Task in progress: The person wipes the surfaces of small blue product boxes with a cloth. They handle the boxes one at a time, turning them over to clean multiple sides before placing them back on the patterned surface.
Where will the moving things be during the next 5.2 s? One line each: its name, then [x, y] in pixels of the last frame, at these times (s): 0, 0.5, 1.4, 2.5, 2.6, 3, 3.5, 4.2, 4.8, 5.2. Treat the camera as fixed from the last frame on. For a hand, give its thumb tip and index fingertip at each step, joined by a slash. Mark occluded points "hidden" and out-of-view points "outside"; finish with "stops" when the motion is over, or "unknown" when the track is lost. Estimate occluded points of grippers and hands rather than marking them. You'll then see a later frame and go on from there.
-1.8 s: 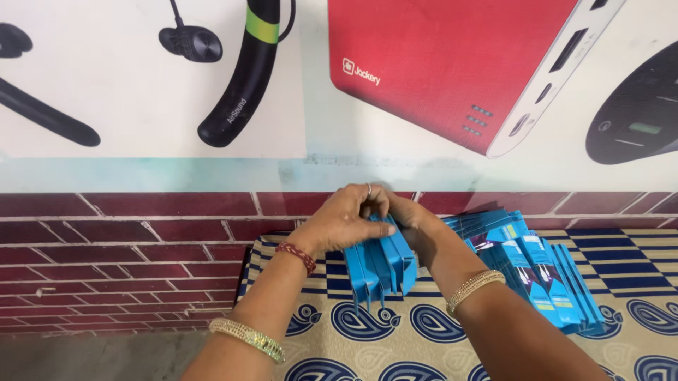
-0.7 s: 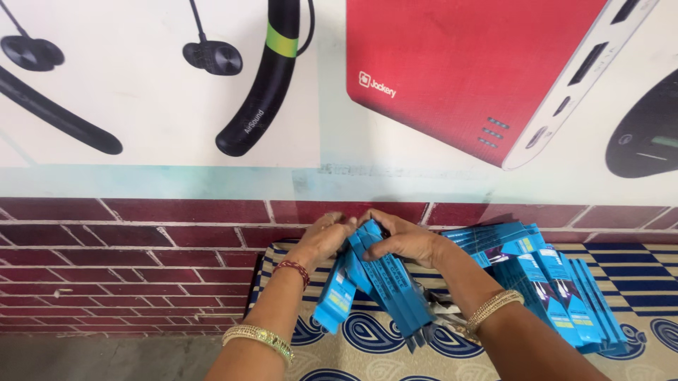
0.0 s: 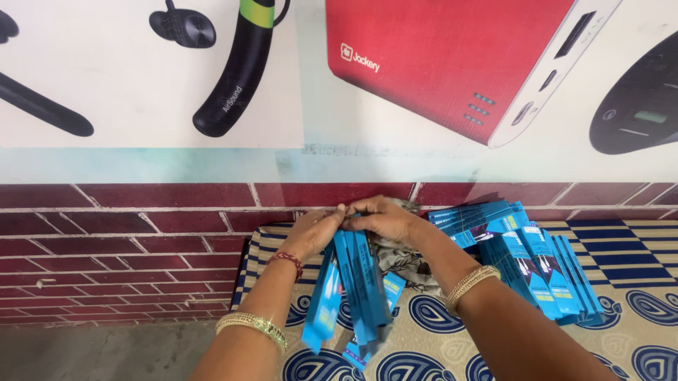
bunch of blue cable boxes: [353, 288] [355, 294] [363, 312] stops
brown and white patterned cloth: [406, 259] [406, 259] [406, 259] [406, 259] [406, 259] [397, 261] [374, 255] [377, 166] [397, 199] [389, 201]
left hand: [342, 204]/[337, 220] [333, 221]/[341, 212] [327, 212]/[331, 208] [300, 253]/[314, 229] [299, 256]/[312, 228] [292, 248]/[304, 229] [335, 248]/[323, 211] [349, 142]/[354, 130] [388, 197]/[396, 173] [359, 187]/[358, 176]
right hand: [349, 227]/[343, 226] [349, 221]/[346, 225] [345, 222]/[338, 204] [353, 228]/[348, 222] [352, 229]/[348, 223] [357, 236]/[352, 223] [362, 224]/[359, 221] [378, 194]/[381, 151] [398, 176]/[393, 134] [402, 205]/[395, 180]

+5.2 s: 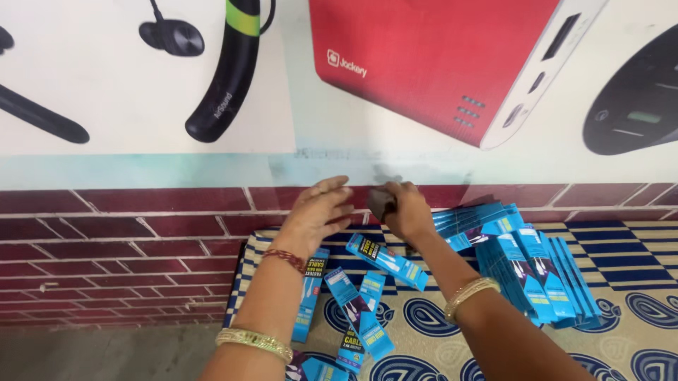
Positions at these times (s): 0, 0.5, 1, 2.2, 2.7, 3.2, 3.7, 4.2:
small blue cable box: [388, 262] [366, 249] [369, 227] [322, 212] [311, 204] [311, 198] [305, 193] [295, 195]
brown and white patterned cloth: [381, 203] [371, 248] [374, 211] [342, 155] [319, 164] [328, 159] [341, 159] [330, 186]
left hand: [346, 192]/[347, 180] [301, 186]/[321, 188] [314, 181]/[319, 179] [317, 158]/[340, 173] [298, 150]/[321, 150] [299, 149]/[321, 153] [292, 148]/[316, 154] [294, 141]/[318, 145]
right hand: [392, 207]/[385, 183] [373, 270]/[368, 230] [360, 222]/[363, 184] [329, 154]/[336, 124] [305, 176]/[306, 156] [310, 175]/[317, 157] [336, 171]/[326, 146] [320, 214]/[297, 165]

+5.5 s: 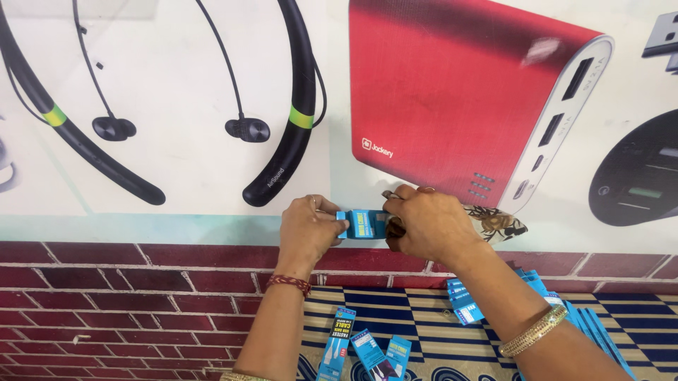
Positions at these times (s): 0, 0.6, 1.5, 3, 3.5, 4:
small blue cable box: [362, 224] [348, 203] [344, 254] [347, 240] [347, 256] [339, 268]
brown and white patterned cloth: [482, 223] [381, 219] [366, 200] [367, 173] [343, 198] [322, 211]
left hand: [344, 223]/[337, 215] [349, 186]/[349, 174] [325, 185]/[359, 212] [317, 186]/[340, 188] [325, 189]/[350, 188] [306, 179]/[326, 181]
right hand: [396, 241]/[394, 209] [369, 239]/[381, 210] [354, 214]/[351, 190] [370, 152]/[378, 138] [331, 224]/[335, 185] [321, 236]/[315, 206]

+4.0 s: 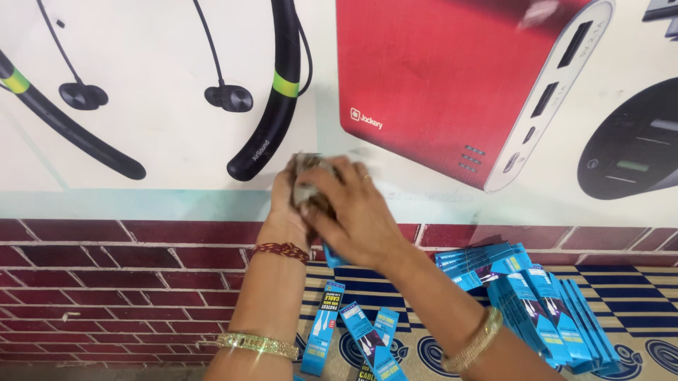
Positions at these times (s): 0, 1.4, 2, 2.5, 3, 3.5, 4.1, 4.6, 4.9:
small blue cable box: [332, 246] [315, 212] [346, 223] [298, 190] [300, 179] [295, 183] [355, 200] [341, 204] [310, 160]
brown and white patterned cloth: [311, 186] [336, 205] [334, 168] [356, 194] [352, 182] [335, 183] [349, 139] [337, 142] [330, 171]
left hand: [295, 155]/[316, 157] [283, 164]/[302, 168] [309, 159]/[333, 159] [258, 153]/[273, 161] [292, 167]/[299, 166] [293, 172]/[300, 170] [335, 167]/[363, 167] [324, 161]/[348, 161] [297, 139]/[324, 139]
right hand: [311, 213]/[304, 181] [338, 226]/[321, 210] [338, 187]/[327, 164] [341, 228]/[335, 194] [330, 201]/[342, 160] [340, 207]/[331, 183] [339, 152]/[345, 130] [330, 152]/[331, 139] [321, 183]/[323, 164]

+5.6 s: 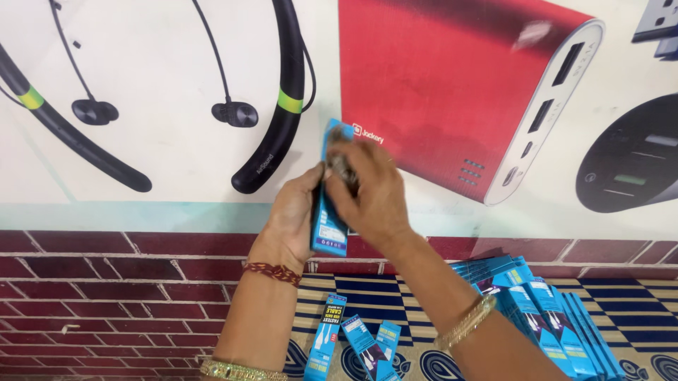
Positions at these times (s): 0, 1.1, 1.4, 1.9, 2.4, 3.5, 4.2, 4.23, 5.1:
small blue cable box: [333, 196] [340, 213] [332, 179] [339, 208] [329, 191] [329, 191] [346, 211] [345, 211] [342, 201]
brown and white patterned cloth: [341, 164] [350, 177] [326, 201] [374, 159] [333, 178] [337, 198] [361, 187] stops
left hand: [317, 165]/[340, 166] [328, 181]/[348, 180] [321, 174]/[334, 175] [323, 189]/[345, 193] [314, 167]/[335, 167] [317, 166]/[336, 165] [335, 180]/[354, 179] [333, 179]/[354, 180] [330, 170]/[349, 174]
right hand: [331, 174]/[333, 150] [340, 184]/[347, 167] [319, 219]/[327, 208] [377, 117]/[376, 126] [313, 201]/[322, 174] [326, 215]/[330, 196] [345, 193]/[351, 170] [343, 196]/[350, 174] [349, 196]/[348, 178]

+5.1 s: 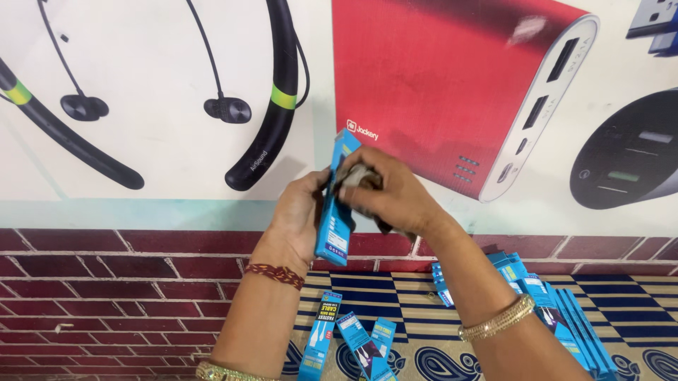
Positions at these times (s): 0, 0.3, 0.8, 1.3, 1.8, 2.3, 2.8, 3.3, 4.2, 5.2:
small blue cable box: [337, 201] [328, 187] [329, 190] [328, 190] [318, 191] [330, 202] [340, 211] [342, 209] [299, 244] [300, 275]
brown and white patterned cloth: [360, 185] [352, 209] [348, 209] [350, 203] [344, 211] [338, 200] [351, 185] [355, 162] [354, 179] [353, 222]
left hand: [325, 169]/[344, 173] [317, 162]/[336, 162] [314, 169]/[335, 173] [314, 163]/[334, 166] [307, 165]/[322, 170] [315, 177]/[328, 160] [332, 183]/[337, 166] [333, 185]/[341, 168] [303, 226]/[306, 212] [305, 283]/[302, 263]
right hand: [343, 196]/[343, 178] [337, 230]/[334, 205] [335, 233]/[332, 207] [333, 229]/[333, 203] [329, 239]/[327, 210] [327, 225]/[324, 195] [334, 204]/[339, 176] [342, 185]/[349, 153] [337, 183]/[348, 162] [344, 226]/[347, 209]

